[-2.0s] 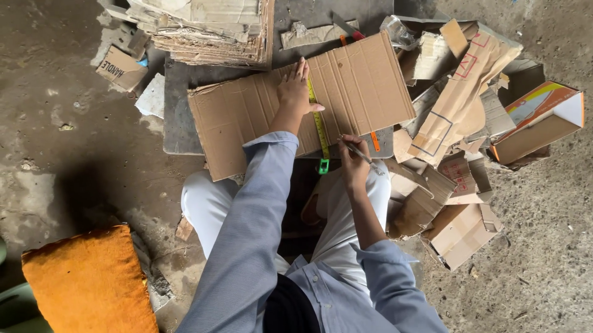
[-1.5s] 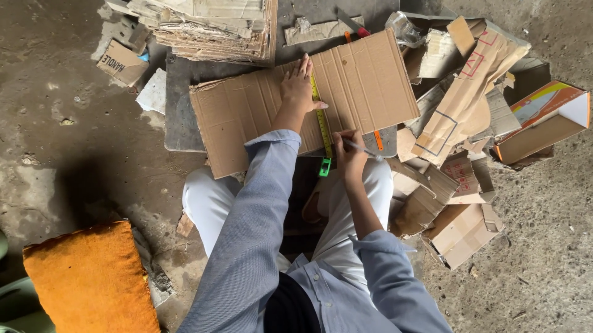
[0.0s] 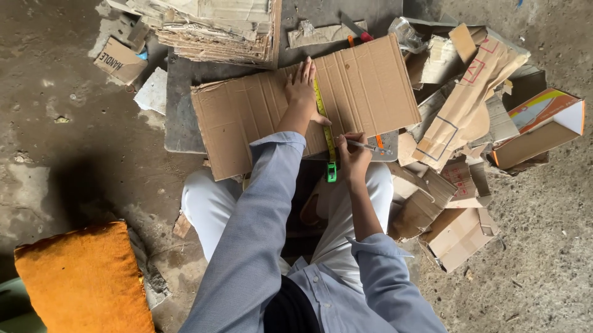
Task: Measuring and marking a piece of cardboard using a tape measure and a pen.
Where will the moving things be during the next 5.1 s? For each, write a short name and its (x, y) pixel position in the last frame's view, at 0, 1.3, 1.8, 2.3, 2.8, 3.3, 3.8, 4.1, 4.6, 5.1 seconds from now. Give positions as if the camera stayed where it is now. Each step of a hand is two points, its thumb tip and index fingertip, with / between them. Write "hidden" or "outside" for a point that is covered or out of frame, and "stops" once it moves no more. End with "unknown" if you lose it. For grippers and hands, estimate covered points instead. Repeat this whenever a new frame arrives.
green tape measure with yellow blade: (332, 171) (331, 171) (360, 171) (381, 169) (381, 172) (372, 168) stops
clear gray pen: (365, 146) (328, 183) (359, 189) (378, 187) (379, 185) (391, 169) (419, 143) (412, 148) (410, 139) (413, 155)
left hand: (330, 130)/(314, 64) (331, 129)/(316, 64) (355, 115)/(339, 65) (377, 110)/(363, 61) (376, 106)/(358, 63) (371, 111)/(358, 64) stops
right hand: (341, 136)/(346, 138) (324, 173)/(333, 167) (350, 178)/(367, 165) (372, 178)/(387, 165) (375, 182)/(387, 166) (375, 176)/(386, 166) (394, 131)/(400, 129) (385, 131)/(390, 137) (382, 123)/(388, 129) (393, 131)/(397, 134)

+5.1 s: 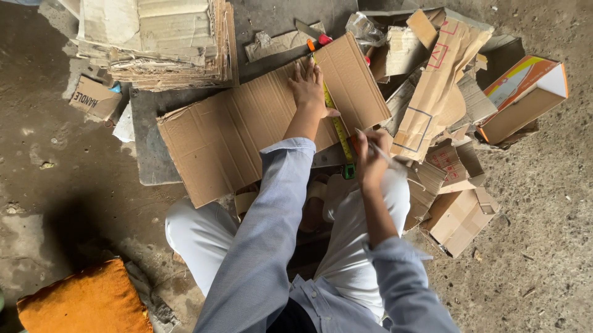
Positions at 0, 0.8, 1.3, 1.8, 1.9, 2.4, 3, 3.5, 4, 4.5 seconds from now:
green tape measure with yellow blade: (348, 171) (355, 177) (385, 153) (384, 158) (384, 157) (376, 147) (375, 149) (376, 150) (375, 136) (392, 142)
clear gray pen: (384, 154) (353, 193) (382, 173) (384, 176) (385, 175) (407, 125) (403, 120) (416, 129) (371, 140) (385, 147)
left hand: (341, 115)/(317, 64) (349, 98)/(326, 59) (358, 80)/(341, 51) (358, 89)/(338, 49) (361, 91)/(335, 45) (359, 105)/(335, 47) (358, 107)/(336, 48) (359, 107)/(336, 49) (352, 93)/(337, 56) (189, 186)/(166, 192)
right hand: (360, 133)/(365, 135) (351, 184)/(361, 174) (381, 162)/(392, 152) (381, 169)/(391, 158) (385, 169)/(393, 158) (379, 115)/(385, 111) (375, 111)/(381, 114) (388, 112)/(393, 113) (370, 131)/(377, 125) (382, 131)/(390, 128)

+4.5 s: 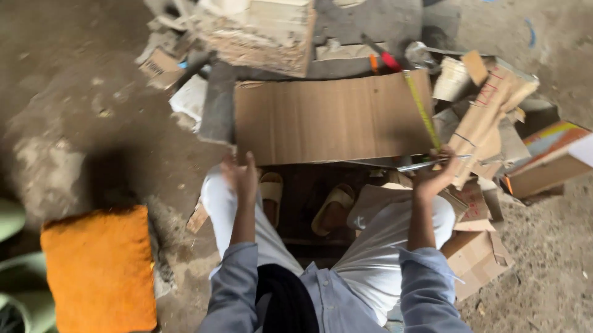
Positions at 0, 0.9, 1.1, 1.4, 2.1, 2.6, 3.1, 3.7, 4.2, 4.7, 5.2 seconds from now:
long brown corrugated cardboard sheet: (332, 118) (354, 134) (319, 138) (296, 146) (289, 148) (286, 140) stops
green tape measure with yellow blade: (439, 159) (423, 168) (427, 161) (385, 164) (288, 140) (294, 139) (294, 133) (311, 133) (312, 128) (315, 127) (322, 129)
clear gray pen: (431, 163) (442, 144) (448, 143) (401, 141) (256, 131) (267, 125) (305, 131) (319, 141) (318, 139) (318, 121) (302, 99)
left hand: (248, 152)/(225, 152) (253, 160)/(251, 157) (221, 150)/(219, 144) (185, 131)/(189, 123) (211, 99)/(193, 86) (225, 94)/(214, 76) (227, 96)/(216, 78) (226, 95)/(216, 79) (244, 92)/(217, 77) (261, 98)/(214, 75) (261, 100)/(213, 77)
right hand: (431, 148)/(441, 146) (447, 127)/(447, 121) (448, 122)/(450, 119) (394, 123)/(393, 114) (264, 120)/(258, 117) (276, 115)/(268, 116) (306, 134)/(316, 121) (310, 144)/(318, 125) (313, 135)/(310, 123) (300, 105)/(298, 101) (276, 100)/(281, 106)

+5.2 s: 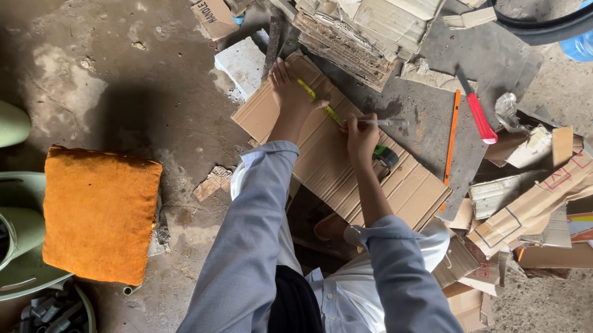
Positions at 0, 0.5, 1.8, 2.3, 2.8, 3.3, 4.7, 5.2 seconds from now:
green tape measure with yellow blade: (385, 156) (384, 156) (376, 159) (361, 176) (355, 187) (365, 190) (360, 186) (360, 186)
clear gray pen: (382, 122) (378, 127) (381, 171) (362, 189) (355, 200) (361, 208) (347, 160) (349, 160)
left hand: (328, 103)/(284, 61) (328, 103)/(284, 60) (272, 92)/(267, 72) (254, 110)/(250, 97) (263, 119)/(261, 94) (311, 133)/(263, 96) stops
right hand: (352, 114)/(355, 121) (350, 117)/(354, 123) (364, 162)/(374, 155) (353, 177)/(356, 174) (345, 188)/(350, 188) (347, 182)/(322, 176) (318, 150)/(324, 158) (319, 151)/(323, 159)

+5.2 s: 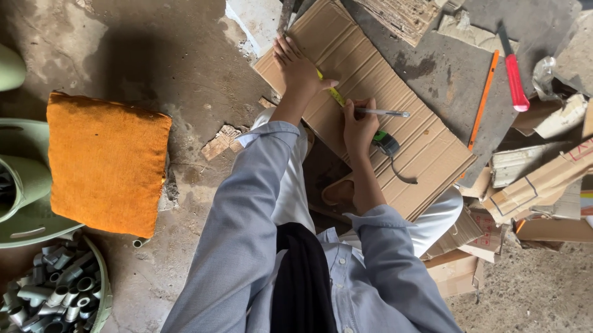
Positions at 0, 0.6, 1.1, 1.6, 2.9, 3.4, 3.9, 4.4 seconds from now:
green tape measure with yellow blade: (385, 142) (385, 140) (450, 173) (471, 191) (476, 185) (475, 185) (474, 185) (470, 184)
clear gray pen: (381, 112) (383, 148) (450, 182) (466, 201) (472, 195) (473, 197) (472, 196) (469, 194)
left hand: (337, 85)/(288, 36) (340, 75)/(287, 34) (321, 95)/(333, 83) (371, 111)/(376, 83) (358, 99)/(369, 77) (355, 98)/(374, 81) (356, 97)/(374, 79) (352, 100)/(374, 83)
right hand: (349, 100)/(353, 109) (378, 139)/(384, 134) (442, 170)/(454, 168) (461, 192)/(471, 190) (467, 188)/(476, 184) (467, 187)/(477, 183) (465, 188)/(476, 184) (460, 186)/(470, 182)

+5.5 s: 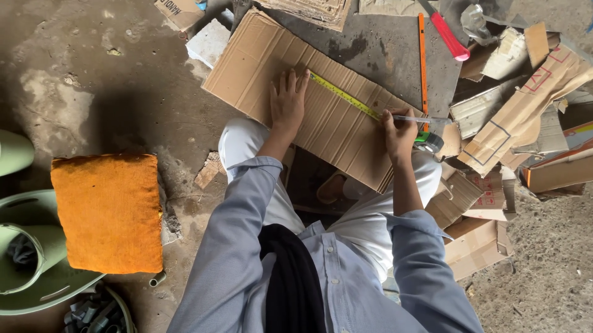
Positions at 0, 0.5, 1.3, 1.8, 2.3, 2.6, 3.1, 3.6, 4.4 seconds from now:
green tape measure with yellow blade: (428, 142) (427, 141) (427, 141) (430, 144) (424, 139) (417, 155) (407, 166) stops
clear gray pen: (416, 119) (415, 122) (415, 122) (422, 150) (424, 151) (418, 169) (409, 180) stops
left hand: (295, 95)/(308, 73) (297, 95)/(307, 72) (296, 97)/(308, 73) (297, 98)/(308, 73) (297, 93)/(306, 70) (269, 105)/(274, 79) (277, 120)/(281, 98) (279, 116)/(289, 98) (278, 117)/(290, 101)
right hand: (384, 111)/(389, 112) (382, 113)/(389, 117) (382, 114)/(388, 118) (398, 121)/(400, 122) (414, 136)/(425, 135) (410, 154)/(419, 152) (396, 166)/(407, 166) stops

